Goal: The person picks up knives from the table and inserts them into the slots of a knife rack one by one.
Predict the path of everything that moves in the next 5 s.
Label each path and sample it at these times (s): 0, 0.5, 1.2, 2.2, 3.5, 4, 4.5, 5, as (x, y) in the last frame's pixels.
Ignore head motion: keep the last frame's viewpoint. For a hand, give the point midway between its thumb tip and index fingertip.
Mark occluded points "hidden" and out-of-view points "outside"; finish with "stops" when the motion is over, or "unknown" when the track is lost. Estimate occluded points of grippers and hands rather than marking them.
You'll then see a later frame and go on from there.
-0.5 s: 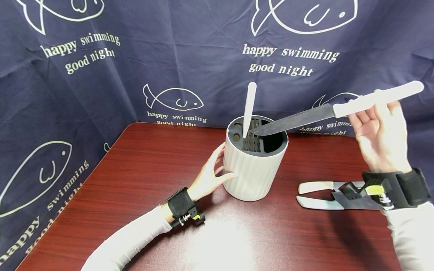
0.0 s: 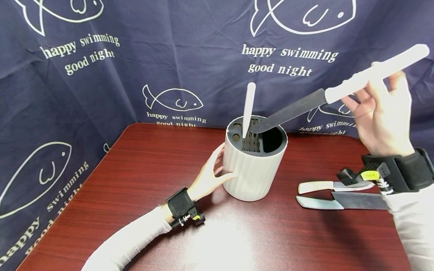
long knife with white handle: (330, 95) (321, 86) (289, 97) (272, 106) (253, 125) stops
right hand: (374, 68) (366, 51) (317, 67) (287, 81) (254, 101) (255, 100) (263, 108) (276, 118)

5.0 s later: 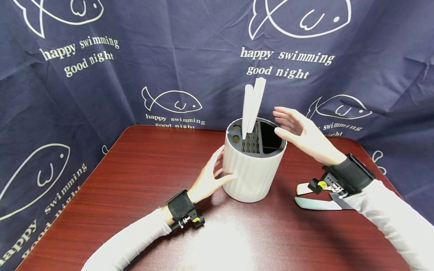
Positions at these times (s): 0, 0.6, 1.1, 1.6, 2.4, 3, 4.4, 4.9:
slim knife with cream handle: (304, 188) (304, 188) (304, 188) (304, 188) (304, 188) (304, 188) (319, 184) (317, 184)
right hand: (274, 120) (294, 127) (307, 138) (311, 149) (309, 167) (308, 178) (310, 189) (310, 189)

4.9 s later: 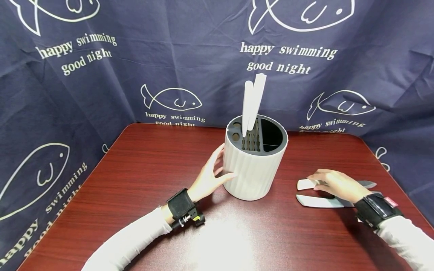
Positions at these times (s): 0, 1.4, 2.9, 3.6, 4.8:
slim knife with cream handle: (319, 183) (320, 168) (334, 151) (334, 147) (350, 144)
right hand: (312, 187) (317, 171) (336, 147) (350, 139) (383, 134)

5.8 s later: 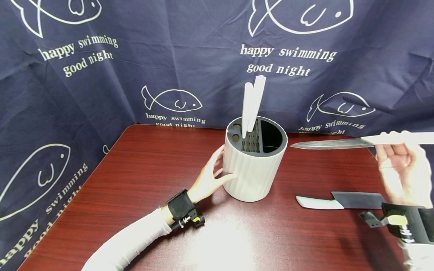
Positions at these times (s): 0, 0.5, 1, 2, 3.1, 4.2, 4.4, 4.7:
slim knife with cream handle: (368, 141) (366, 137) (354, 132) (327, 121) (314, 104) (300, 106) (298, 108) (293, 110)
right hand: (402, 136) (401, 134) (386, 126) (358, 107) (346, 78) (327, 79) (323, 81) (316, 84)

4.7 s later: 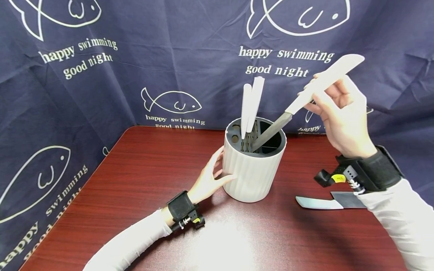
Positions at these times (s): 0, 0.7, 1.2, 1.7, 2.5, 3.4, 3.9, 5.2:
slim knife with cream handle: (291, 111) (267, 130) (256, 141) (256, 143) stops
right hand: (313, 84) (279, 111) (263, 128) (263, 137) (264, 140) (295, 147) (305, 158) (303, 199)

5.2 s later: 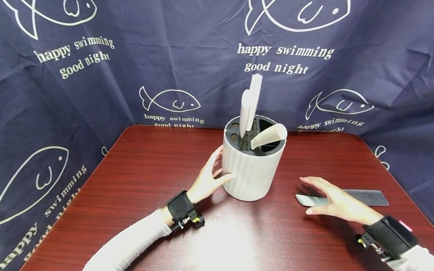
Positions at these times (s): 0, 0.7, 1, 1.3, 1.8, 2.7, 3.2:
cleaver with pale green handle: (325, 202) (325, 202) (325, 202) (328, 201) (327, 202) (328, 198) (332, 192)
right hand: (303, 198) (307, 203) (309, 204) (311, 204) (312, 205) (314, 202) (318, 194)

